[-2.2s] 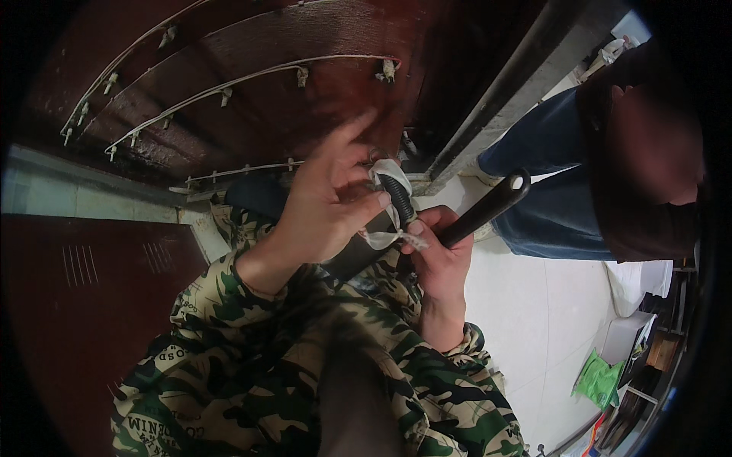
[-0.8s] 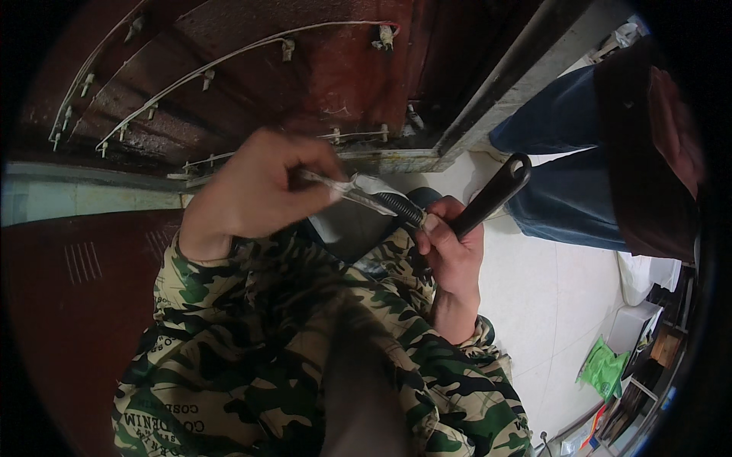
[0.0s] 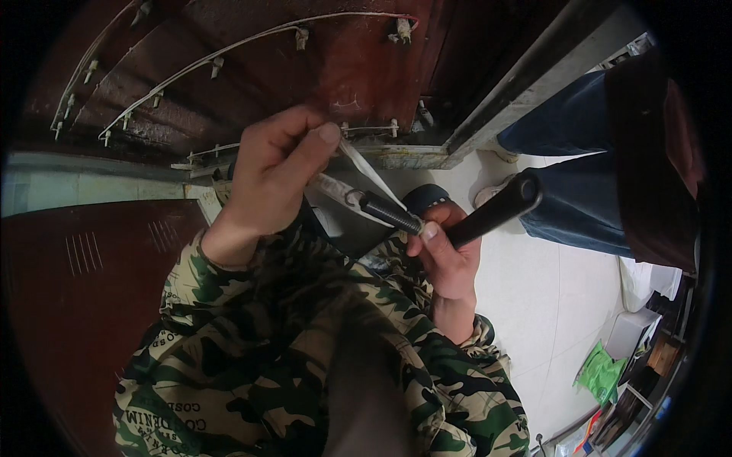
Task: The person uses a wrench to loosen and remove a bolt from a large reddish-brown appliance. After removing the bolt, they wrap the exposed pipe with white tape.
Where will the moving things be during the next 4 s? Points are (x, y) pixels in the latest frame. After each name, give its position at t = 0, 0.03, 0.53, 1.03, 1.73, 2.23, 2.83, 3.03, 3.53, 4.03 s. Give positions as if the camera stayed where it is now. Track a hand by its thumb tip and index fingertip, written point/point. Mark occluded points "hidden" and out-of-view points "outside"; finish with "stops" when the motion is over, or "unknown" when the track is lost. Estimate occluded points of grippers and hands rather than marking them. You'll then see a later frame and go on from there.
dark metal wrench: (474, 226) (472, 227) (469, 205) (459, 199) (459, 202) (476, 216) (491, 215) (482, 215) (482, 216) (474, 223)
black coil spring: (389, 214) (385, 214) (398, 196) (401, 177) (406, 165) (405, 201) (434, 186) (422, 189) (423, 190) (402, 204)
white ribbon with red lettering: (364, 171) (362, 170) (398, 216) (391, 208) (413, 177) (382, 186) (381, 156) (372, 152) (400, 175) (395, 183)
left hand: (343, 151)/(346, 167) (330, 130)/(336, 148) (396, 201)/(399, 198) (393, 171)/(402, 165) (409, 184)/(405, 185) (363, 176)/(366, 172) (333, 136)/(364, 108) (330, 129)/(353, 111) (376, 172)/(400, 164) (363, 187)/(403, 171)
right hand: (426, 224)/(422, 224) (424, 229)/(420, 228) (439, 207)/(418, 211) (431, 193)/(420, 205) (417, 194)/(405, 207) (436, 206)/(431, 215) (464, 197)/(454, 208) (453, 202)/(440, 208) (449, 203)/(436, 211) (432, 216)/(427, 218)

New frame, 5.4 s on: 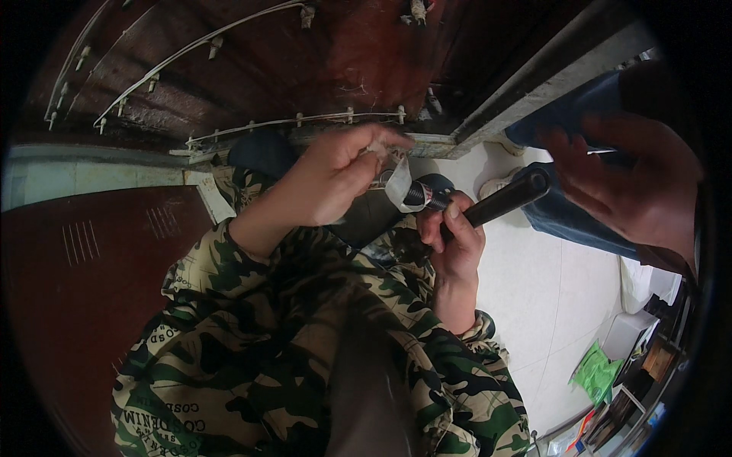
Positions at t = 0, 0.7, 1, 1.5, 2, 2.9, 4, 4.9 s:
dark metal wrench: (485, 210) (508, 207) (517, 205) (516, 190) (546, 151) (554, 172) hidden (436, 201)
black coil spring: (421, 195) (439, 178) (425, 174) (418, 177) (443, 127) (445, 128) (484, 32) outside
white ribbon with red lettering: (398, 183) (398, 165) (388, 167) (355, 153) (375, 76) (443, 132) (451, 47) (513, 10)
left hand: (378, 154)/(406, 147) (388, 164)/(381, 172) (377, 152)/(366, 168) (356, 159)/(333, 148) (356, 72)/(329, 52) (426, 109)/(406, 98) outside outside
right hand: (453, 209)/(439, 210) (424, 219)/(434, 214) (431, 220)/(439, 218) (437, 229)/(443, 219) (458, 175)/(454, 171) (465, 182)/(471, 181) (415, 200)/(411, 206) (414, 205)/(408, 209)

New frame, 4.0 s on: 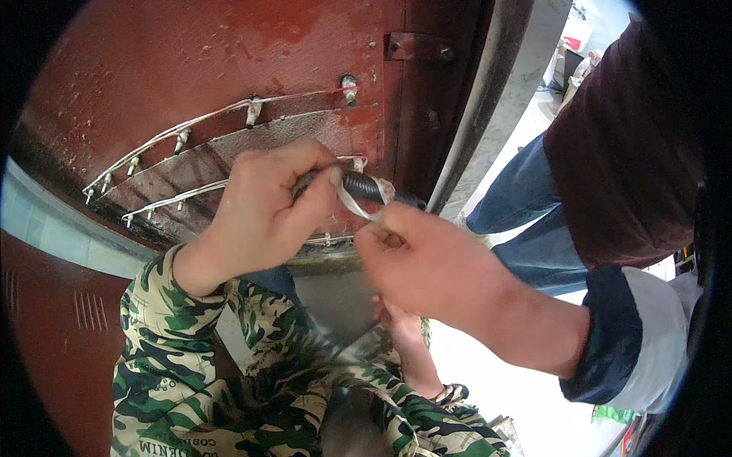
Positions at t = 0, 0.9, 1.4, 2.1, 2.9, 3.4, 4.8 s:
dark metal wrench: hidden (406, 302) (405, 300) (402, 299) (404, 300) (404, 301) (420, 188)
black coil spring: (375, 190) (415, 138) (423, 123) (414, 114) (421, 124) (412, 123) (405, 130)
white ribbon with red lettering: (358, 205) (412, 149) (418, 133) (408, 123) (415, 133) (406, 130) (396, 137)
left hand: (331, 175)/(326, 177) (394, 138)/(389, 135) (406, 115)/(395, 119) (398, 109)/(390, 108) (401, 118)/(398, 114) (390, 120)/(386, 115) (383, 135)/(383, 126)
right hand: (381, 301)/(379, 307) (387, 308)/(383, 312) (384, 305)/(381, 310) (385, 295)/(379, 302) (387, 307)/(383, 313) (386, 307)/(382, 312) (414, 202)/(412, 218)

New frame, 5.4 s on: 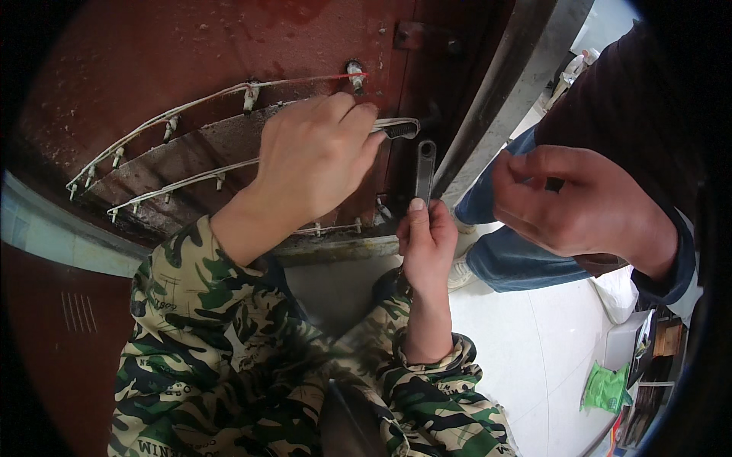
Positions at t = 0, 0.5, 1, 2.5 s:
dark metal wrench: (423, 190) (434, 164) (426, 211) (324, 203)
black coil spring: (399, 130) (394, 133) (406, 129) (386, 143)
white ribbon with red lettering: (390, 122) (390, 124) (398, 144) (346, 183)
left hand: (365, 133)/(368, 114) (372, 131)/(357, 127) (389, 162)/(358, 165) (310, 257)/(309, 231)
right hand: (414, 198)/(411, 213) (414, 144)/(406, 143) (410, 193)/(403, 200) (316, 233)/(326, 200)

